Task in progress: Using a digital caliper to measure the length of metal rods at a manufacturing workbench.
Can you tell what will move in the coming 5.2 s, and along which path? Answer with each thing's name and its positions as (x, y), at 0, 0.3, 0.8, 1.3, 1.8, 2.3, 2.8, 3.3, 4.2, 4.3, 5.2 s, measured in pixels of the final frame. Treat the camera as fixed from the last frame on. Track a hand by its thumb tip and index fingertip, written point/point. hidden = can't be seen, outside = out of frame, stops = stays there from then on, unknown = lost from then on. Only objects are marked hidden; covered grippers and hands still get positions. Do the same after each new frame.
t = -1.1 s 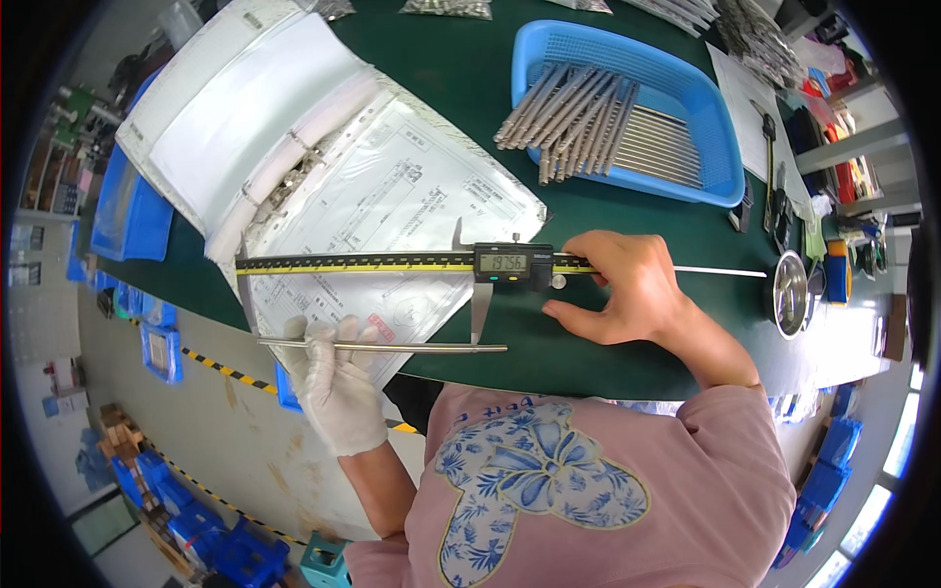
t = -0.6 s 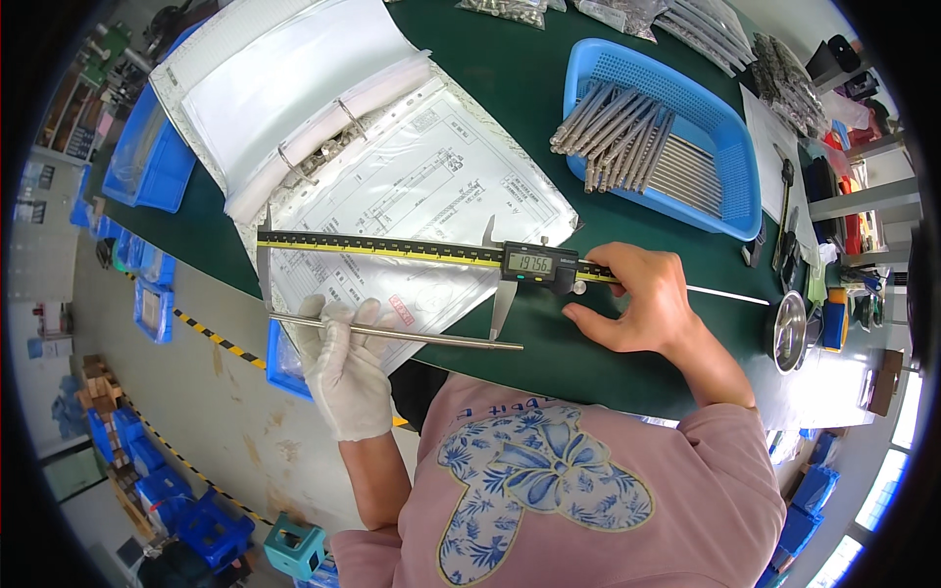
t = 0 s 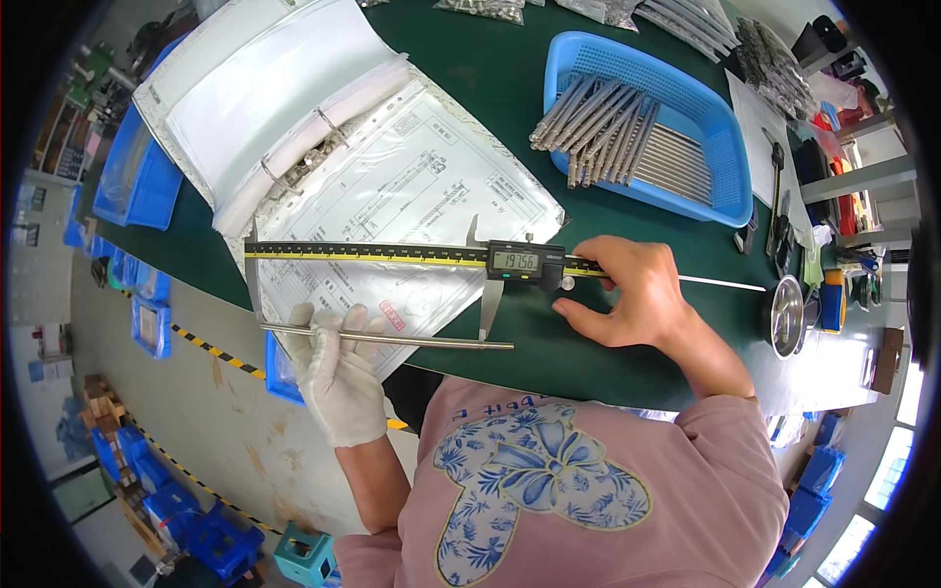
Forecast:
long digital caliper: (482, 259) (483, 259) (480, 262) (479, 259) (485, 257) (490, 252) (480, 238) (464, 242) (449, 239) (463, 232) (485, 233)
thin steel rod: (388, 340) (387, 338) (384, 342) (389, 332) (397, 327) (412, 306) (409, 326) (425, 120) (459, 80) (473, 67) (473, 67)
left hand: (322, 325)/(304, 304) (323, 325)/(305, 305) (319, 328)/(300, 305) (314, 319)/(320, 292) (311, 319)/(323, 291) (402, 330)/(391, 308) (437, 343)/(437, 335) (450, 136)/(450, 130) (530, 93)/(531, 83) (604, 107)/(598, 97) (492, 78)/(482, 106)
right hand: (566, 305)/(582, 262) (568, 304)/(582, 262) (567, 299)/(576, 266) (561, 294)/(574, 265) (563, 290)/(575, 262) (562, 282)/(573, 256) (546, 273)/(564, 251) (525, 275)/(550, 257) (492, 275)/(511, 251) (508, 272)/(526, 250) (541, 266)/(566, 246)

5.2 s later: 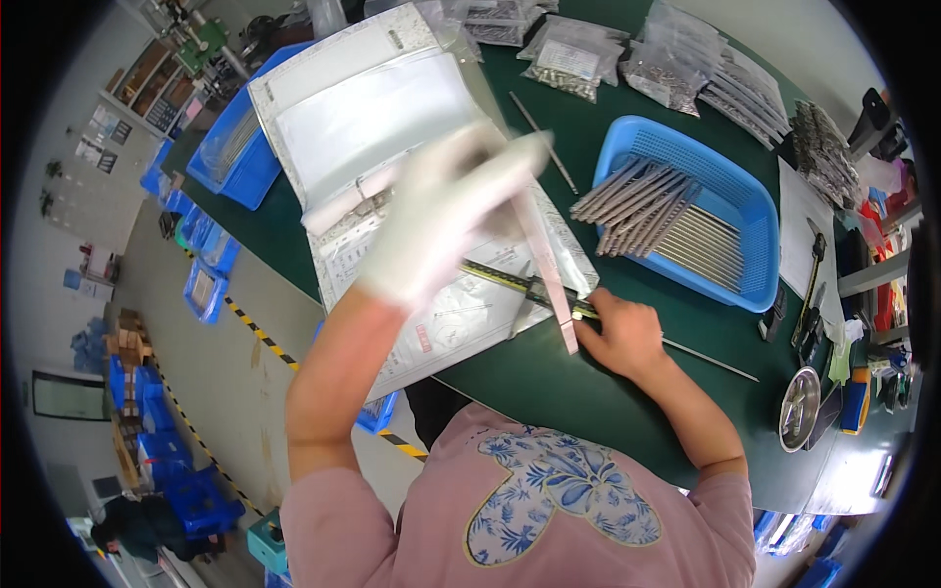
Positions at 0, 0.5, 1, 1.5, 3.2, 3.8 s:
long digital caliper: (526, 287) (549, 278) (538, 287) (555, 323) (833, 234) hidden
thin steel rod: (535, 243) (436, 329) (432, 347) (322, 246) (695, 245) hidden
left hand: (531, 157)/(527, 177) (413, 332)/(409, 341) (428, 343)/(430, 338) (340, 241)/(350, 258) (694, 253)/(691, 249) (594, 223)/(607, 199)
right hand: (570, 324)/(596, 311) (592, 323)/(612, 311) (583, 329)/(613, 326) (602, 386)/(638, 371) (821, 206)/(832, 227) (798, 234)/(800, 239)

